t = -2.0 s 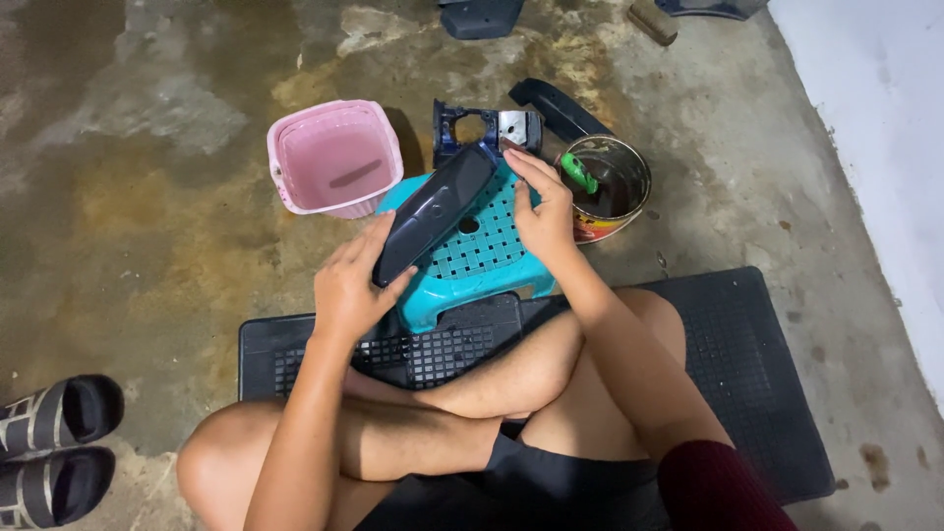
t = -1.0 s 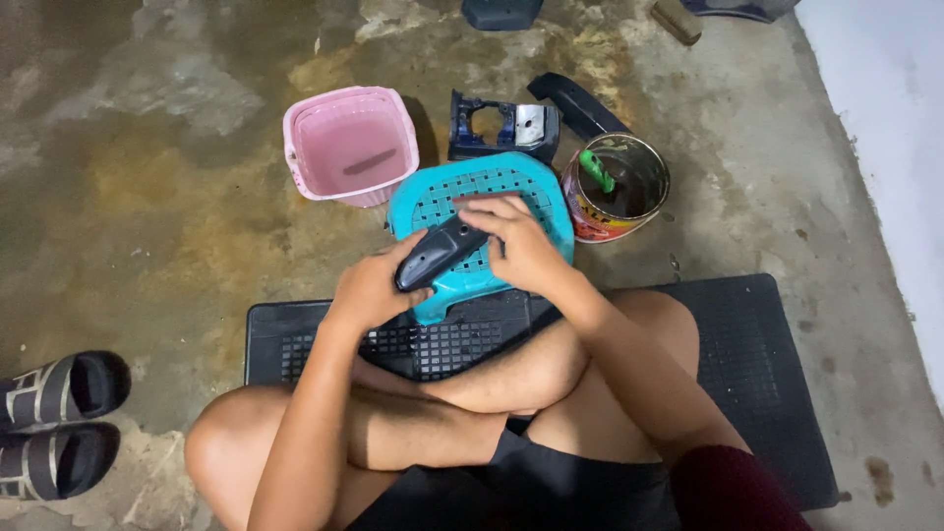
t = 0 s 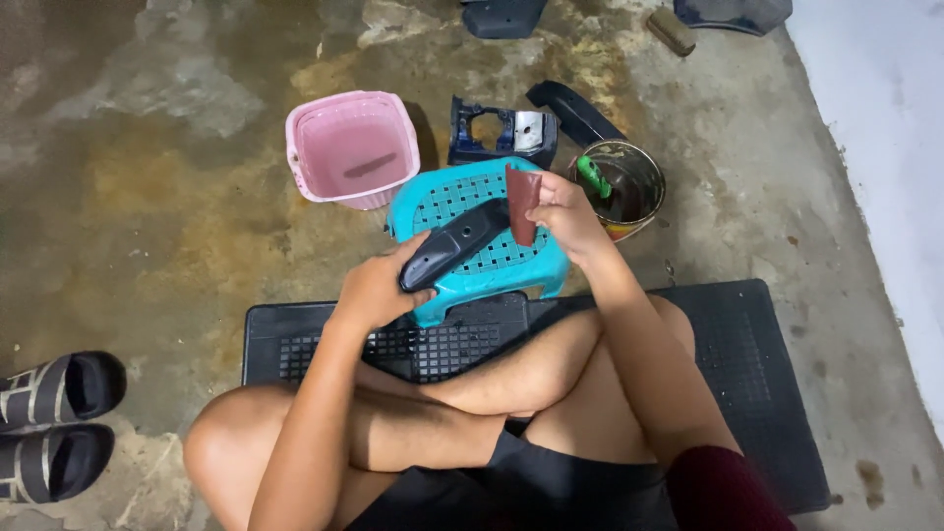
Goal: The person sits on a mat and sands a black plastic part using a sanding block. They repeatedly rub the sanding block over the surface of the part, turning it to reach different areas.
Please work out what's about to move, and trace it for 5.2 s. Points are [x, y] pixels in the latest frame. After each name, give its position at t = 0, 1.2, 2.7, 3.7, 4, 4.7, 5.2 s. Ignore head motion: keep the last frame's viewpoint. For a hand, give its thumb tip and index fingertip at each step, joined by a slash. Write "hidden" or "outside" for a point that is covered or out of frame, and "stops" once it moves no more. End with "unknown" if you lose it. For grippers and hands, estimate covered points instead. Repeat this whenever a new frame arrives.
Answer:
glossy black curved plastic part: [448, 246] [451, 246] [444, 250] [441, 247] [454, 240] [452, 204] [441, 231]
reddish-brown folded sandpaper: [522, 202] [525, 194] [490, 191] [483, 193] [539, 188] [548, 176] [555, 180]
left hand: [428, 296]/[428, 231] [430, 296]/[430, 231] [431, 296]/[428, 230] [430, 292]/[424, 227] [428, 292]/[428, 227] [431, 258]/[408, 205] [415, 283]/[416, 216]
right hand: [528, 211]/[516, 175] [519, 211]/[531, 194] [498, 235]/[493, 213] [490, 225]/[487, 214] [556, 182]/[554, 180] [542, 170]/[556, 159] [550, 172]/[561, 155]

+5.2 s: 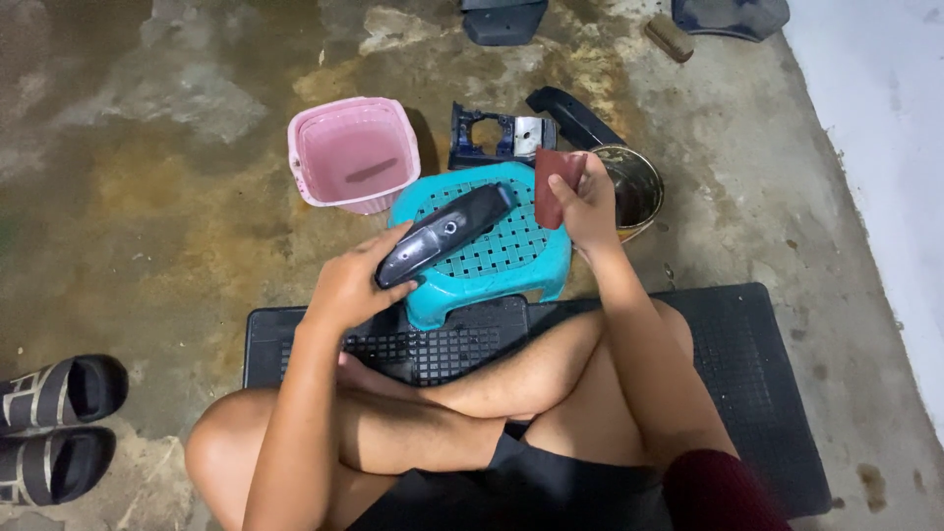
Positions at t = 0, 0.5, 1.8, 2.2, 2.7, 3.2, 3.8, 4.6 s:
glossy black curved plastic part: [440, 235] [438, 256] stops
reddish-brown folded sandpaper: [553, 184] [515, 219] [507, 212] [504, 214] [500, 205] [498, 202] [504, 209] [506, 208]
left hand: [414, 286]/[415, 220] [409, 305]/[418, 242] [432, 290]/[437, 231] stops
right hand: [547, 177]/[559, 159] [512, 219]/[513, 204] [496, 228]/[503, 205] [497, 225]/[498, 208] [498, 212]/[499, 201] [494, 207]/[499, 198] [496, 211]/[502, 202] [501, 207]/[506, 204]

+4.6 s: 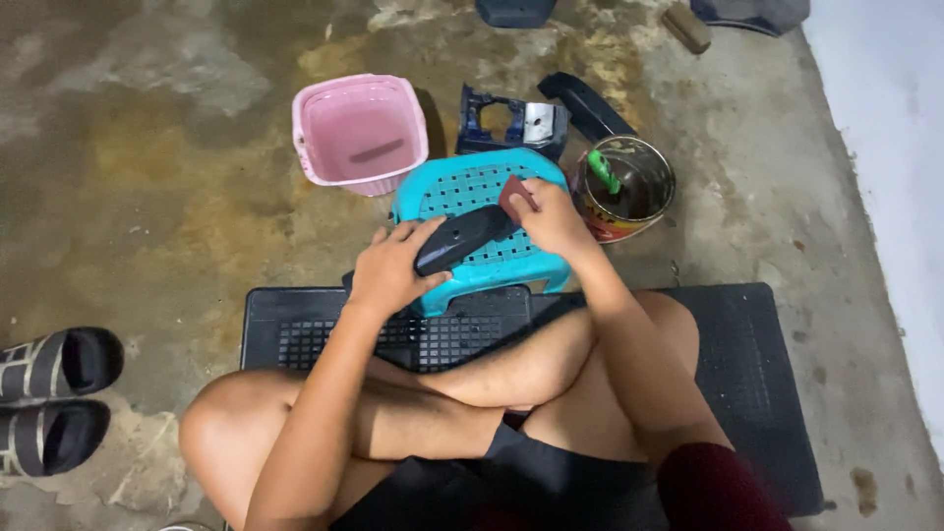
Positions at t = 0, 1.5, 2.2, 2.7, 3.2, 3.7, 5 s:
glossy black curved plastic part: [451, 240] [423, 225] [423, 222] [425, 221] [419, 221] [430, 229] [429, 234]
reddish-brown folded sandpaper: [515, 196] [509, 192] [506, 195] [509, 196] [514, 201] [505, 198] [495, 194]
left hand: [443, 277]/[442, 218] [433, 254]/[428, 202] [430, 255]/[423, 207] [433, 258]/[422, 205] [434, 258]/[423, 206] [427, 265]/[425, 206] [426, 269]/[424, 209]
right hand: [511, 195]/[516, 192] [504, 191]/[509, 188] [506, 195]/[506, 192] [512, 190]/[515, 190] [517, 196]/[511, 199] [508, 191]/[501, 187] [499, 194]/[495, 188]

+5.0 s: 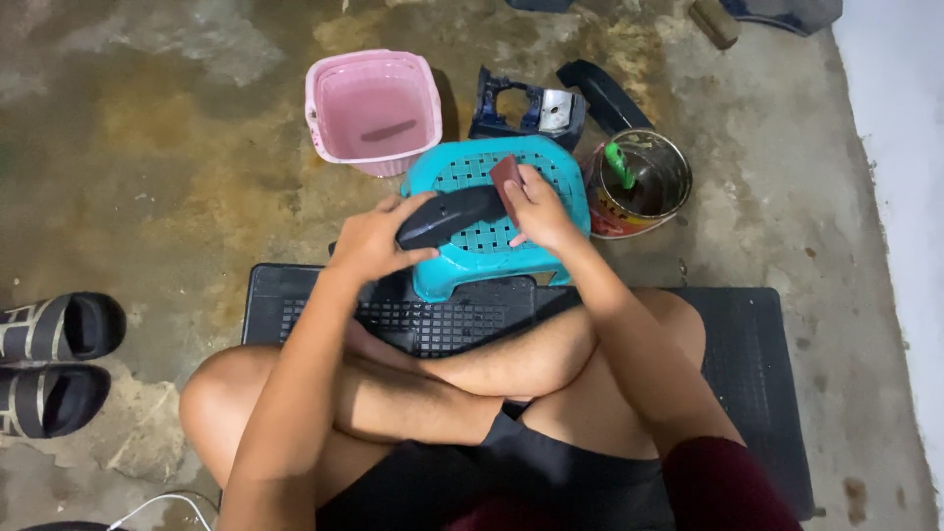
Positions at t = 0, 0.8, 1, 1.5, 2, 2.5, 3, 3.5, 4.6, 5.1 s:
glossy black curved plastic part: [437, 220] [438, 215] [454, 214] [458, 204] [460, 207] [447, 207] [430, 211] stops
reddish-brown folded sandpaper: [506, 183] [541, 214] [571, 192] [557, 182] [549, 186] [524, 184] [499, 192] [476, 199] [455, 224] [464, 229]
left hand: [432, 255]/[433, 193] [435, 253]/[429, 192] [443, 253]/[444, 190] [447, 228]/[442, 182] [446, 227]/[439, 183] [443, 238]/[433, 180] [433, 241]/[419, 190] [436, 248]/[420, 193] [446, 230]/[432, 187] [449, 229]/[436, 187]
right hand: [510, 182]/[506, 177] [545, 208]/[546, 201] [575, 188]/[569, 186] [550, 191]/[541, 174] [544, 200]/[535, 174] [521, 200]/[518, 175] [494, 206]/[495, 185] [467, 211]/[469, 192] [437, 242]/[447, 201] [462, 246]/[458, 221]

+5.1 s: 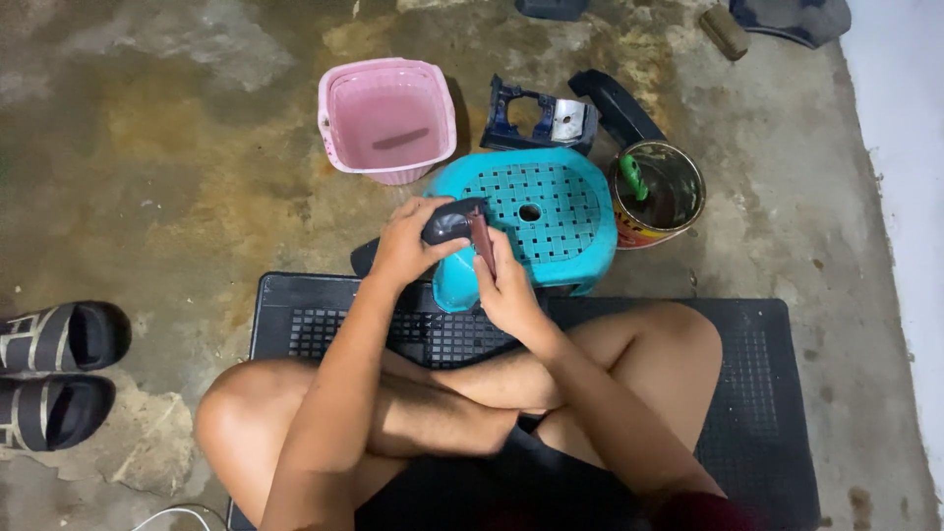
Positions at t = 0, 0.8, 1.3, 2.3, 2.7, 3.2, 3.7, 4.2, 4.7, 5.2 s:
glossy black curved plastic part: [441, 223] [438, 227] [435, 230] [445, 238] [437, 228] [406, 198] [422, 213] [448, 237] stops
reddish-brown folded sandpaper: [482, 240] [486, 218] [486, 227] [506, 217] [502, 230] [566, 205] [520, 260] [524, 234] [530, 222] [526, 224]
left hand: [466, 240]/[453, 197] [467, 243]/[454, 198] [464, 249]/[453, 203] [482, 262]/[463, 215] [474, 249]/[455, 207] [441, 218]/[415, 168] [458, 236]/[433, 179] [487, 253]/[466, 206] [494, 256]/[471, 208] [495, 255]/[472, 207]
right hand: [480, 257]/[475, 233] [485, 232]/[482, 209] [491, 238]/[483, 215] [509, 232]/[504, 209] [503, 245]/[499, 222] [557, 225]/[563, 201] [520, 271]/[520, 248] [525, 248]/[516, 224] [533, 234]/[526, 210] [530, 236]/[524, 215]

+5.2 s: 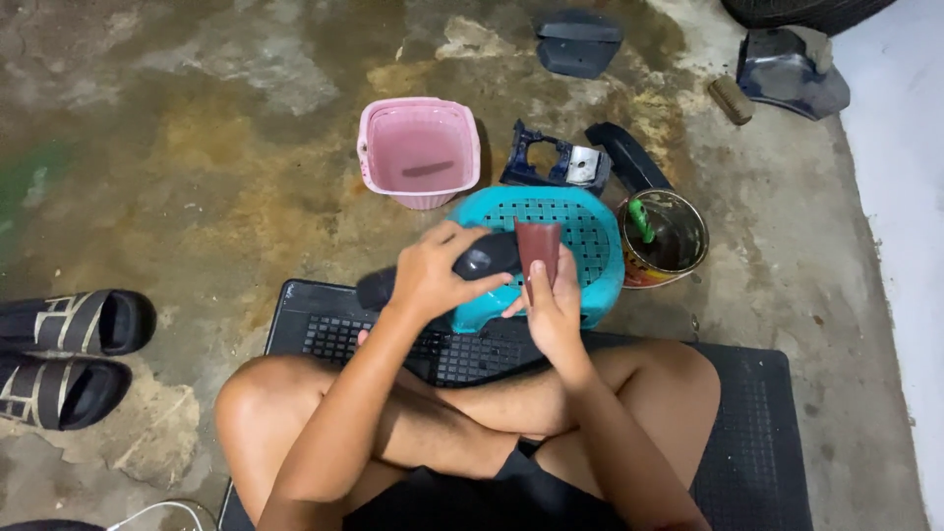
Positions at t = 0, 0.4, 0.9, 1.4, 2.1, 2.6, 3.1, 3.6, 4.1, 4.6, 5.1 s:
glossy black curved plastic part: [472, 258] [469, 257] [466, 257] [467, 256] [466, 251] [472, 258] [471, 260] [473, 262] [450, 231] [437, 227] [481, 259]
reddish-brown folded sandpaper: [538, 252] [537, 254] [531, 257] [534, 259] [531, 255] [532, 252] [531, 253] [532, 255] [545, 251] [553, 257] [566, 245]
left hand: [508, 278]/[490, 232] [505, 276]/[485, 233] [504, 275]/[481, 232] [500, 276]/[481, 233] [499, 268]/[478, 227] [504, 276]/[488, 232] [504, 279]/[487, 235] [506, 281]/[489, 238] [478, 250]/[455, 207] [464, 245]/[436, 197] [510, 280]/[501, 233]
right hand: [541, 264]/[537, 244] [539, 268]/[537, 247] [533, 270]/[532, 248] [538, 270]/[533, 249] [535, 271]/[532, 247] [536, 267]/[532, 245] [535, 267]/[531, 244] [534, 269]/[532, 246] [546, 266]/[548, 244] [544, 267]/[554, 248] [529, 277]/[571, 240]

